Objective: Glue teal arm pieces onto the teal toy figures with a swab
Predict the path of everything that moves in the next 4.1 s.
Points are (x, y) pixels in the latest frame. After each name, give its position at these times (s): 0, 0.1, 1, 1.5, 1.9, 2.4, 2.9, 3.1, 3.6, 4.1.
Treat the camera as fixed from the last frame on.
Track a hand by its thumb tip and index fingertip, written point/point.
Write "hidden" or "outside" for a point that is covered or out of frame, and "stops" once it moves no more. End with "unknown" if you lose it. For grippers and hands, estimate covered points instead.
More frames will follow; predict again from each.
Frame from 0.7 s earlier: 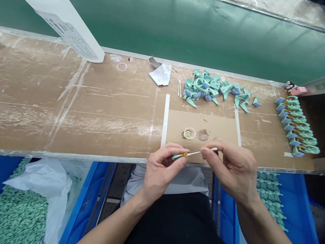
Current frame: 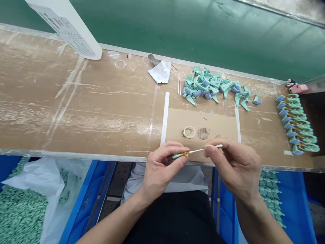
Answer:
white cotton swab: (205, 149) (212, 143) (193, 125) stops
teal toy figure with yellow joint: (180, 155) (180, 155) (180, 155) (181, 155) (181, 156) (181, 156) (184, 156) (186, 157) (191, 163) hidden
teal and blue arm piece: (245, 105) (245, 105) (242, 108) (243, 125) (232, 127) (227, 134) (205, 164) (203, 165) (206, 170) (205, 173)
left hand: (190, 158)/(190, 154) (189, 158)/(189, 153) (188, 157)/(189, 154) (189, 157)/(190, 153) (188, 158)/(189, 154) (188, 158)/(190, 156) (190, 158)/(194, 155) (192, 159)/(197, 156) (192, 163)/(200, 162) (189, 165)/(201, 165)
right hand: (207, 147)/(207, 156) (213, 140)/(212, 147) (237, 115)/(243, 104) (239, 126)/(242, 118) (233, 130)/(231, 125) (226, 138)/(224, 132) (203, 159)/(202, 162) (198, 161)/(197, 165) (202, 160)/(203, 171) (201, 163)/(204, 174)

